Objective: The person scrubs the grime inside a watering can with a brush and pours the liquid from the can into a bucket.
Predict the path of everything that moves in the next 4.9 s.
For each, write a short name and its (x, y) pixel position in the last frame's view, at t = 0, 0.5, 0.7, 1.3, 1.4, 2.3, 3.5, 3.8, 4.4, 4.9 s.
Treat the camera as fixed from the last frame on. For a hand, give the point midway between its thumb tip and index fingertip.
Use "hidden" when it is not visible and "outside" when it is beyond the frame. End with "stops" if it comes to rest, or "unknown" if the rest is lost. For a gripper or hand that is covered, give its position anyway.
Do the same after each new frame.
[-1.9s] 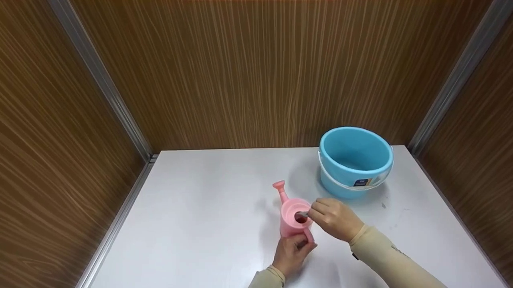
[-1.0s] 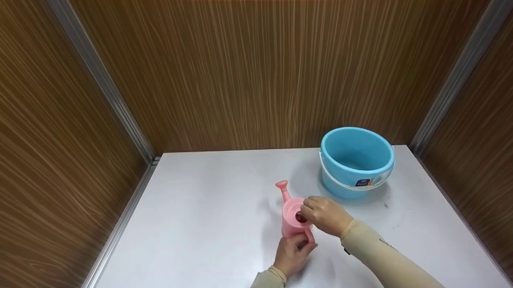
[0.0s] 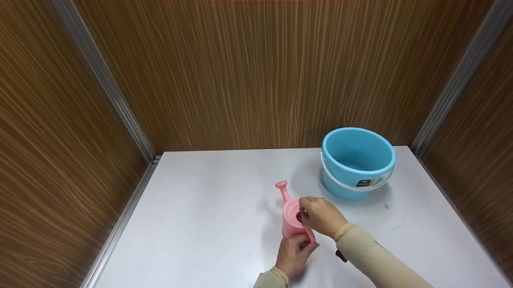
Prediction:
right hand: (303, 209) (303, 208) (301, 207) (297, 209) (297, 209) (303, 211) (318, 200) (313, 207) (307, 210) (305, 211)

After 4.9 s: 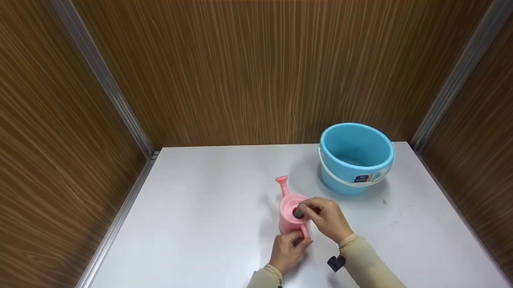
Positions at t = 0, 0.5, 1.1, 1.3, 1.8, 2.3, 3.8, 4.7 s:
blue-grey scrub brush: (299, 212) (303, 210) (302, 211) (301, 211) (302, 211) (303, 210) (305, 208) (408, 216)
right hand: (304, 206) (313, 201) (316, 203) (313, 204) (315, 202) (317, 201) (321, 196) (444, 226)

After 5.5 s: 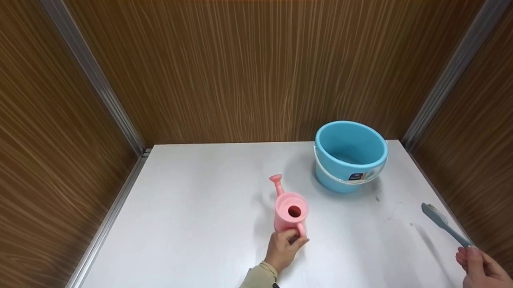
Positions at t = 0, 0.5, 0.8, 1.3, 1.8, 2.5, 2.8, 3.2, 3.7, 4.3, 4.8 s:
pink watering can: (290, 214) (290, 214) (290, 214) (291, 214) (290, 214) (290, 214) (290, 214) (290, 215) (287, 217) (276, 218) (264, 216)
blue-grey scrub brush: (446, 226) (438, 228) (429, 234) (434, 238) (436, 240) (435, 243) (437, 244) (440, 247) (451, 256) stops
left hand: (310, 238) (310, 238) (310, 238) (309, 238) (309, 238) (310, 237) (310, 237) (310, 237) (306, 239) (287, 239) (270, 236)
right hand: (476, 244) (454, 245) (444, 247) (447, 254) (446, 263) (439, 262) (438, 262) (442, 261) (399, 232) (305, 204) (280, 201)

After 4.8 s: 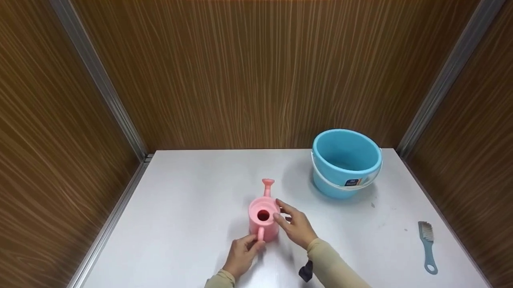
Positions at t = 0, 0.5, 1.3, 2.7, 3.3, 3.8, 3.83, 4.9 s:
pink watering can: (264, 220) (249, 216) (228, 218) (221, 219) stops
left hand: (269, 239) (251, 234) (231, 238) (225, 238) (226, 236) (217, 228) (217, 226) (263, 197)
right hand: (279, 205) (262, 202) (240, 204) (253, 201) (335, 178) (388, 158) (390, 158) (380, 157)

